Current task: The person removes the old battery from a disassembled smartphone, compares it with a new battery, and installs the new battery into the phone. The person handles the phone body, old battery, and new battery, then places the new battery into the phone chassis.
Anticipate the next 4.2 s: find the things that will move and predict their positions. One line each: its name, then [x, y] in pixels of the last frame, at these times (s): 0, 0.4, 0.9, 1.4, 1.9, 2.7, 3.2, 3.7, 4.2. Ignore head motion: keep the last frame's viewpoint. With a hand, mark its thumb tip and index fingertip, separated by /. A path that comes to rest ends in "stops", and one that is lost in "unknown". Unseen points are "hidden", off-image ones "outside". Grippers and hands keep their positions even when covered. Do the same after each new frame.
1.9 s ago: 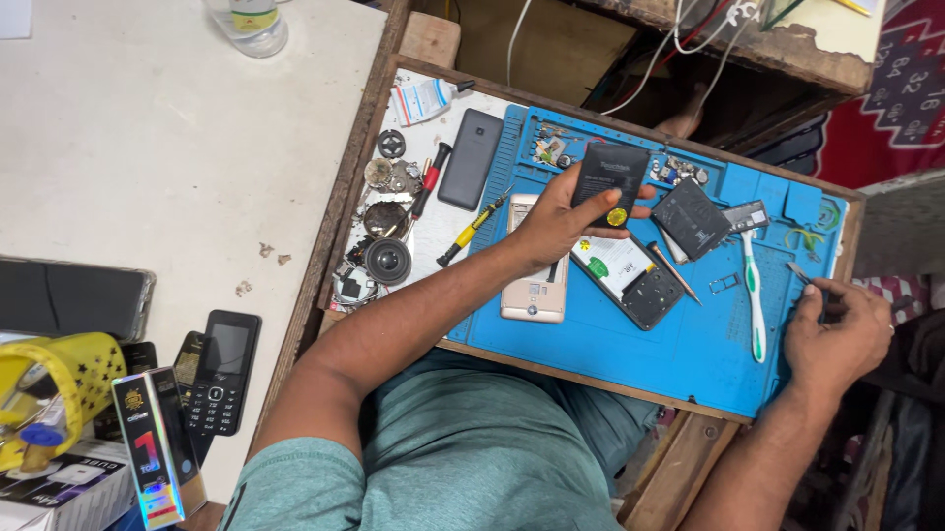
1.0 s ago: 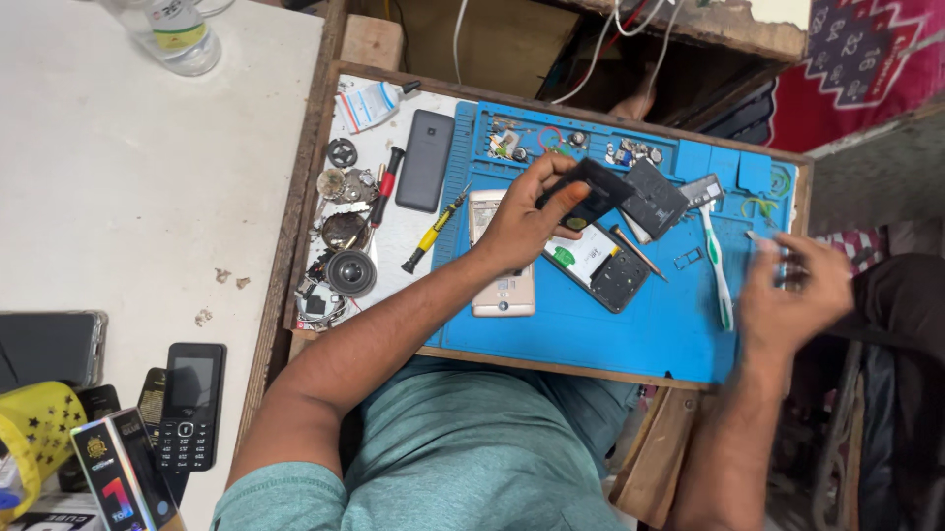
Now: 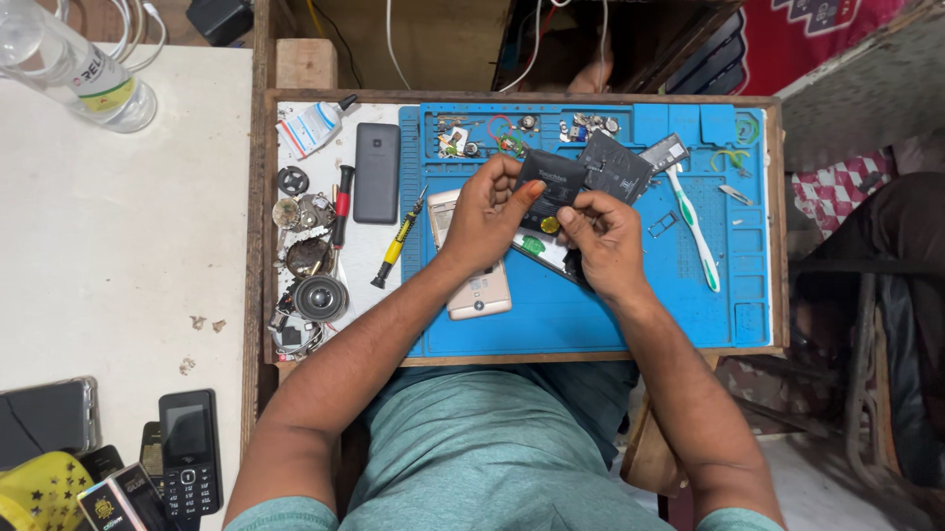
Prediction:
black battery with round yellow sticker: [548, 193] [540, 194] [541, 204] [523, 180] [515, 174] [551, 256] stops
black Mi battery with white print: [614, 168] [614, 168] [614, 168] [614, 168] [602, 172] [599, 227] [581, 195] stops
left hand: [543, 186]/[534, 184] [539, 192]/[526, 187] [539, 192]/[531, 179] [513, 164]/[504, 153] [502, 153]/[497, 141] [564, 253]/[552, 237] [556, 231]/[555, 228] [559, 240]/[553, 231] [560, 244]/[551, 233]
right hand: [562, 211]/[559, 211] [556, 212]/[554, 202] [556, 218]/[554, 215] [568, 211]/[578, 181] [604, 205]/[619, 166] [612, 209]/[619, 174] [606, 201]/[600, 204] stops

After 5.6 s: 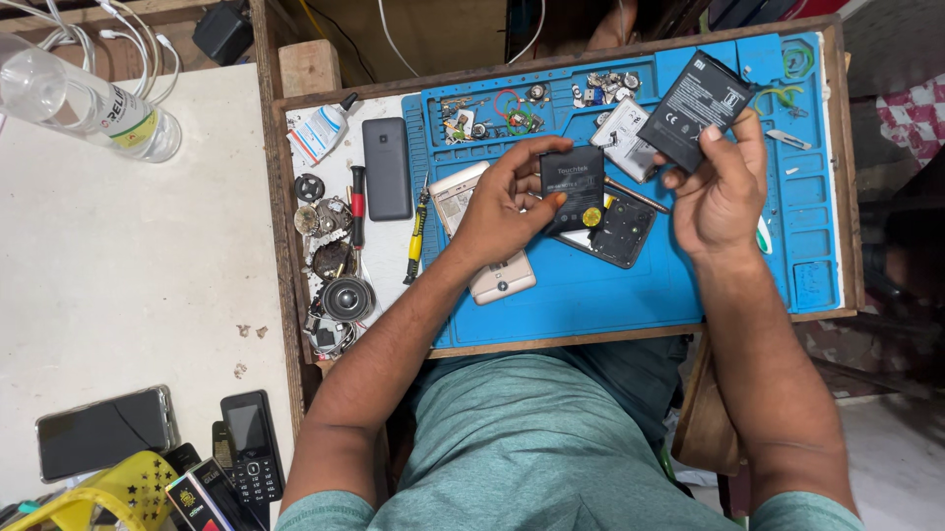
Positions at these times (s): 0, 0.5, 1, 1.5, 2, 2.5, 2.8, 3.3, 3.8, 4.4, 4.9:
black battery with round yellow sticker: [571, 189] [573, 183] [568, 179] [567, 179] [569, 179] [568, 180] [567, 179] [568, 179] [561, 171] [542, 167] [486, 180]
black Mi battery with white print: [697, 111] [698, 121] [678, 134] [664, 147] [668, 147] [672, 143] [752, 164] [763, 190] [679, 155] [728, 150] [726, 160]
left hand: [562, 201]/[567, 142] [557, 193]/[558, 127] [564, 202]/[559, 122] [571, 202]/[560, 121] [571, 202]/[561, 122] [570, 202]/[560, 125] [569, 204]/[559, 125] [569, 202]/[561, 124] [558, 189]/[545, 120] [540, 157]/[543, 131] [461, 122]/[493, 170]
right hand: [712, 126]/[709, 107] [699, 135]/[715, 99] [671, 144]/[691, 110] [655, 151]/[677, 124] [657, 152]/[677, 124] [664, 149]/[685, 124] [792, 140]/[714, 160] [843, 176]/[735, 193] [642, 173]/[696, 111] [799, 132]/[700, 113] [813, 133]/[693, 125]

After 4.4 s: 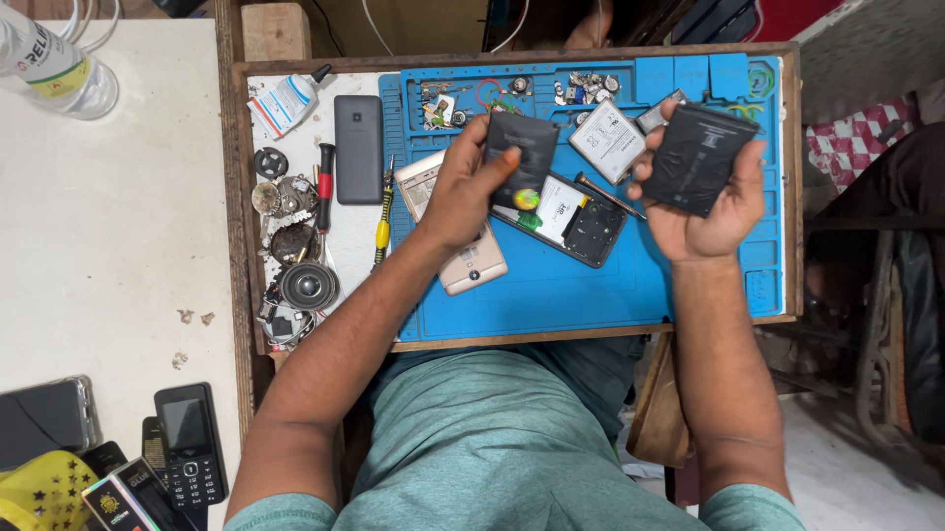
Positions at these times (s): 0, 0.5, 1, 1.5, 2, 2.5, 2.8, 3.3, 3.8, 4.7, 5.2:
black battery with round yellow sticker: [518, 161] [462, 169] [473, 151] [510, 156] [516, 161] [518, 163] [517, 166] [508, 163] [504, 165] [517, 184] [530, 177]
black Mi battery with white print: [697, 158] [694, 168] [664, 160] [621, 160] [612, 156] [614, 157] [612, 161] [618, 164] [614, 155] stops
left hand: [518, 150]/[521, 124] [441, 106]/[470, 159] [446, 100]/[482, 138] [517, 157]/[493, 86] [536, 179]/[547, 139] [534, 171]/[511, 88] [526, 167]/[507, 88] [524, 163]/[521, 118] [519, 162]/[514, 151] [536, 182]/[531, 138] [549, 173]/[539, 135]
right hand: [762, 146]/[673, 121] [773, 148]/[666, 132] [689, 138]/[662, 125] [619, 164]/[630, 135] [610, 164]/[622, 131] [615, 162]/[625, 131] [610, 166]/[620, 137] [617, 165]/[627, 127] [613, 164]/[628, 113] [598, 166]/[629, 115] [603, 161]/[639, 103]

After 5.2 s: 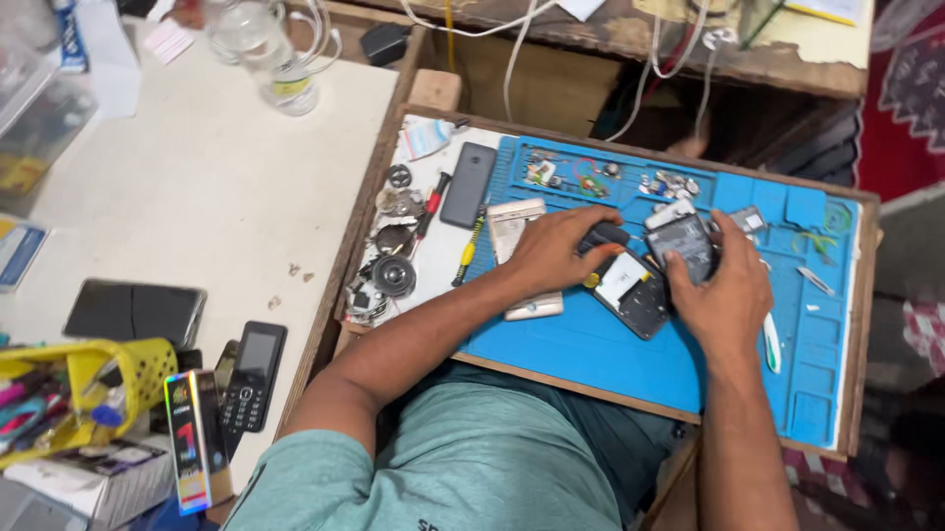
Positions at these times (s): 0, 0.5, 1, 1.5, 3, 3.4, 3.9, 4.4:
black battery with round yellow sticker: [600, 251] [605, 235] [616, 226] [639, 227] [633, 261] [636, 259] [610, 258] [605, 267]
left hand: [618, 252]/[617, 218] [619, 225]/[619, 197] [621, 212]/[616, 194] [632, 207]/[628, 195] [621, 236]/[619, 237] [624, 249]/[626, 232] [617, 241]/[621, 229] [615, 258]/[619, 223]
right hand: [670, 256]/[714, 215] [674, 254]/[711, 218] [683, 252]/[718, 225] [626, 273]/[676, 231] [615, 291]/[659, 237] [607, 291]/[660, 236] [810, 281]/[822, 257] [798, 283]/[815, 275]

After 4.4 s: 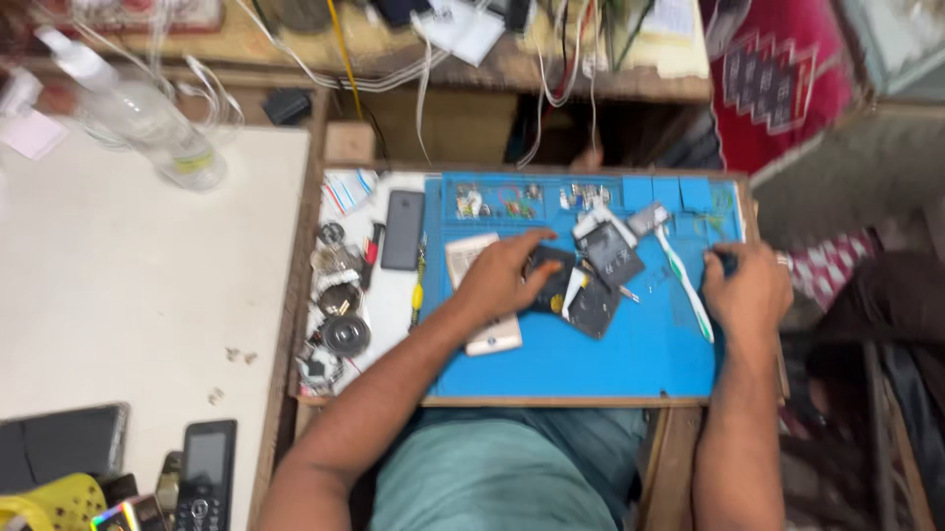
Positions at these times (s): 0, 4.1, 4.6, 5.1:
right hand: [708, 257]/[719, 246] [676, 266]/[682, 258] [674, 266]/[680, 259] [677, 246]/[683, 236]

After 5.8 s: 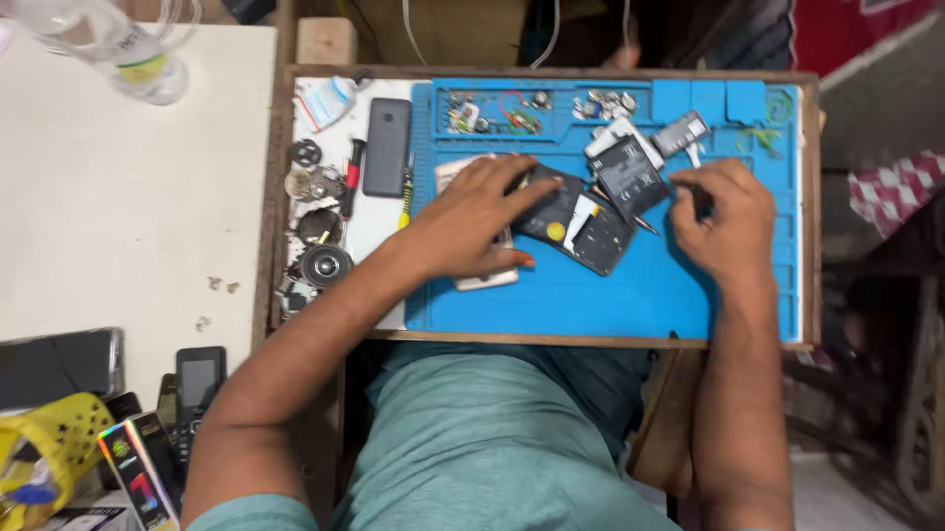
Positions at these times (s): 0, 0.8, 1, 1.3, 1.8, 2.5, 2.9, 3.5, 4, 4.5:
black battery with round yellow sticker: [546, 205] [550, 209] [549, 207] [548, 206] [545, 241] [543, 225] stops
rose-gold phone housing: [475, 221] [475, 221] [475, 221] [475, 221] [466, 224] [474, 215] [439, 172] [500, 130] [496, 135] [526, 123]
left hand: [526, 267]/[553, 182] [549, 257]/[564, 181] [549, 256]/[567, 172] [546, 256]/[567, 169] [551, 287]/[556, 191] [496, 270]/[484, 168] [446, 244]/[444, 158] [476, 168]/[506, 126] [482, 182]/[512, 140] [503, 174]/[552, 126]
right hand: [681, 193]/[679, 181] [698, 188]/[683, 177] [647, 201]/[666, 170] [614, 218]/[662, 162] [624, 211]/[668, 163] [638, 216]/[668, 163] stops

